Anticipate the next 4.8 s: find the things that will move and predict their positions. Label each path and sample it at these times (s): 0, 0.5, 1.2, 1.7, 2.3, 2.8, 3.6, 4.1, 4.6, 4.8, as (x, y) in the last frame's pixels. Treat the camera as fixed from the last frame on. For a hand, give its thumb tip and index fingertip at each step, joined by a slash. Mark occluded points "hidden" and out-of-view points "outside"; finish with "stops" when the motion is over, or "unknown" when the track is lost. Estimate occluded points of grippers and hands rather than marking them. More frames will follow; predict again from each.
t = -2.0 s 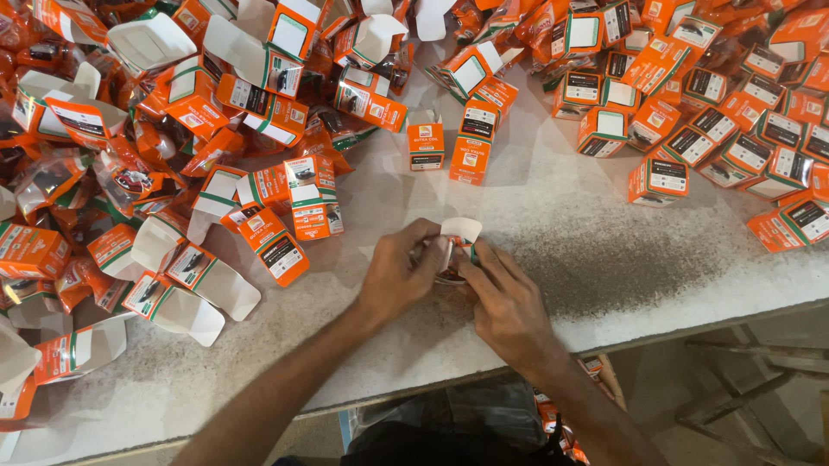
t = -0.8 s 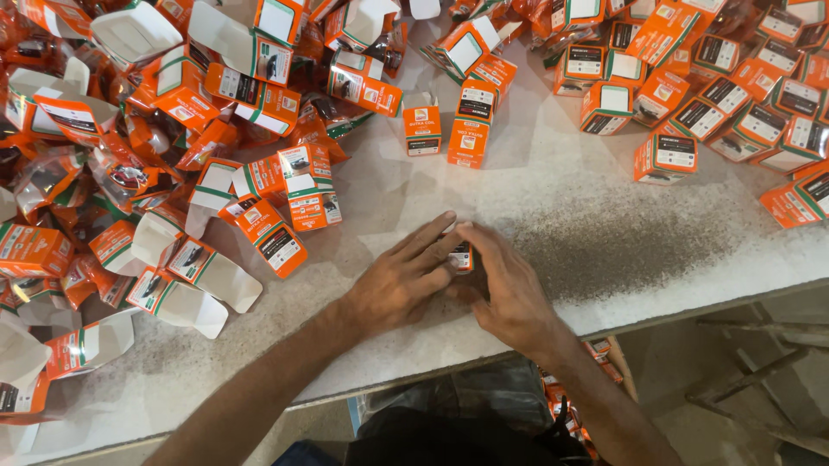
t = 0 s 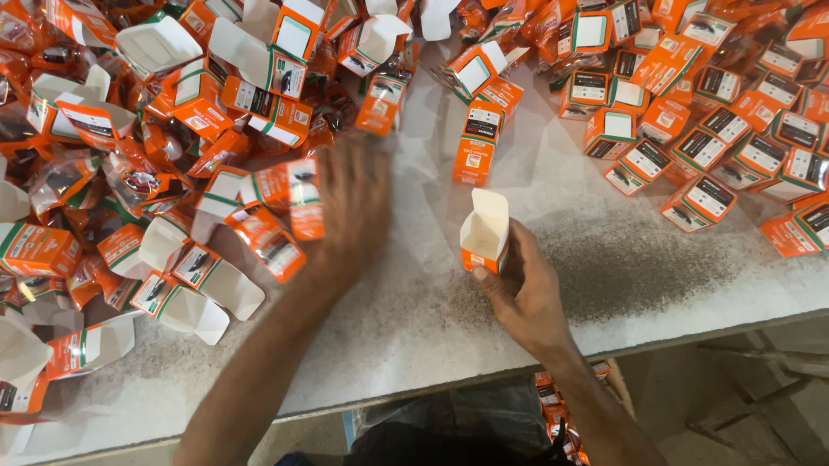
small orange carton: (484, 239) (481, 250) (466, 265) (461, 263) (462, 262) (462, 271) (468, 273) (613, 179) stops
small orange carton: (307, 201) (308, 226) (308, 226) (308, 226) (308, 226) (308, 226) (308, 226) (317, 211) (484, 269) (477, 267)
orange and green plastic packet: hidden (385, 203) (462, 254) (457, 258) (459, 258) hidden hidden hidden hidden hidden
left hand: (375, 194)/(377, 157) (398, 233)/(397, 187) (461, 293)/(471, 265) (464, 256)/(449, 249) (444, 252)/(449, 255) (459, 291)/(475, 256) (461, 305)/(458, 286) (336, 232)/(307, 192) (317, 174)/(272, 106) (378, 158)/(361, 95)
right hand: (477, 271)/(497, 220) (473, 279)/(495, 232) (480, 299)/(477, 253) (461, 296)/(477, 250) (466, 289)/(473, 263) (469, 289)/(492, 262) (468, 293)/(486, 260) (468, 270)/(504, 218) (465, 278)/(503, 240) (459, 288)/(498, 229)

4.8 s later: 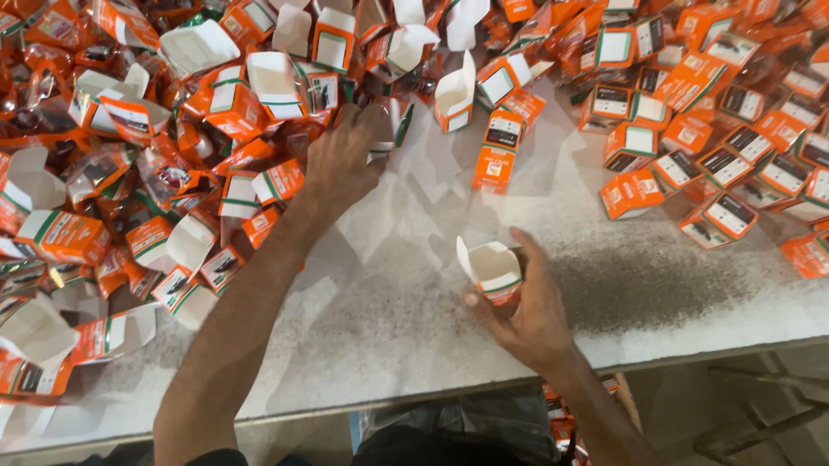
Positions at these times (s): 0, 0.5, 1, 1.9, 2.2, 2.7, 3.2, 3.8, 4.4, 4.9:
small orange carton: (494, 274) (488, 281) (479, 283) (464, 274) (468, 278) (474, 284) (473, 285) (606, 203) stops
small orange carton: (378, 133) (325, 121) (333, 199) (333, 199) (333, 199) (333, 199) (333, 199) (375, 197) (458, 289) (469, 301)
orange and green plastic packet: hidden hidden (443, 296) (463, 276) (465, 275) hidden hidden hidden hidden hidden
left hand: (397, 163)/(385, 101) (383, 139)/(399, 101) (433, 306)/(436, 286) (466, 271)/(456, 264) (450, 276)/(460, 270) (459, 286)/(472, 256) (465, 314)/(468, 294) (371, 239)/(379, 223) (336, 144)/(327, 111) (445, 329)/(444, 320)
right hand: (473, 295)/(515, 238) (463, 307)/(517, 237) (471, 311)/(488, 263) (473, 306)/(486, 268) (476, 308)/(472, 280) (483, 308)/(485, 272) (484, 311)/(493, 261) (464, 296)/(509, 226) (453, 315)/(463, 266) (472, 314)/(471, 268)

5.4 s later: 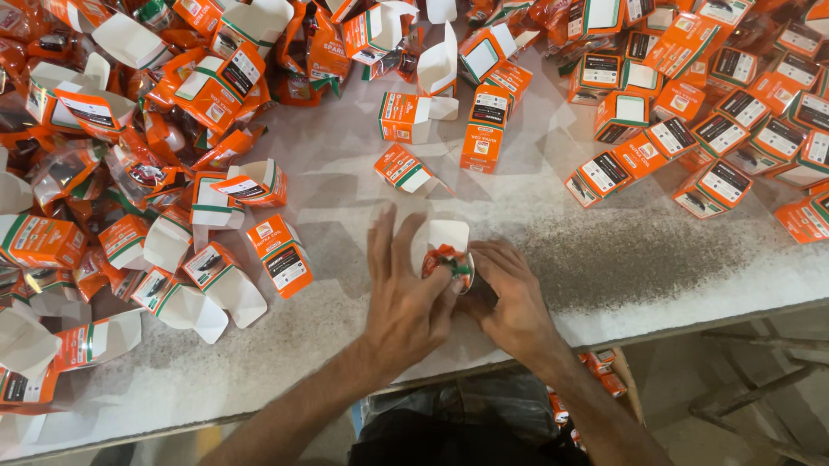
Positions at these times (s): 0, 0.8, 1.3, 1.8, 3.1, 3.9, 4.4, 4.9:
small orange carton: (448, 261) (433, 269) (444, 270) (453, 279) (556, 179) stops
small orange carton: (404, 170) (404, 170) (404, 170) (404, 170) (476, 246) (459, 260) (454, 272) (450, 259)
orange and green plastic packet: hidden hidden hidden hidden hidden (393, 229) (452, 277) (450, 257)
left hand: (452, 287)/(442, 275) (442, 266)/(436, 264) (432, 265)/(442, 262) (448, 303)/(452, 276) (337, 107)/(313, 70) (386, 245)/(383, 195) (446, 296)/(453, 259) (444, 257)/(447, 243)
right hand: (458, 299)/(457, 253) (458, 294)/(456, 245) (467, 297)/(452, 261) (465, 297)/(482, 263) (478, 271)/(506, 217) (469, 288)/(475, 238) (470, 295)/(467, 248) (460, 293)/(471, 239)

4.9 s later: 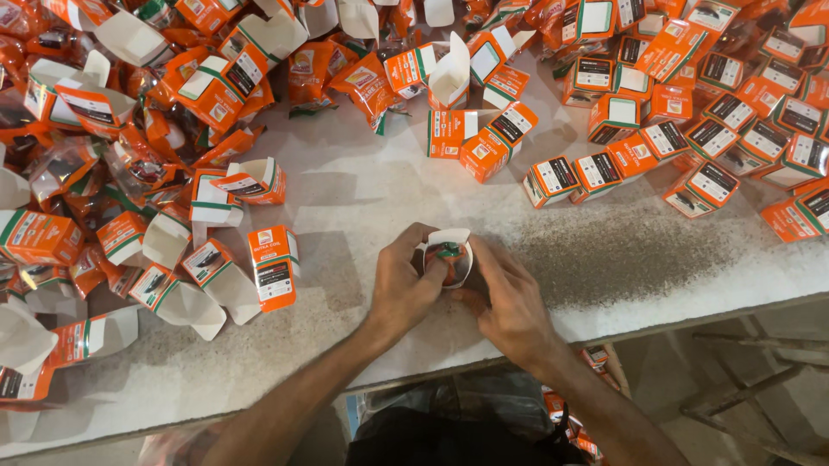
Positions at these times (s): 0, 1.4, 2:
small orange carton: (447, 259) (449, 260) (540, 156)
small orange carton: (497, 140) (497, 140) (509, 122)
left hand: (440, 257)/(444, 243) (453, 294)/(445, 280) (500, 159)/(495, 118)
right hand: (456, 293)/(467, 239) (462, 291)/(462, 236) (511, 235)/(548, 180)

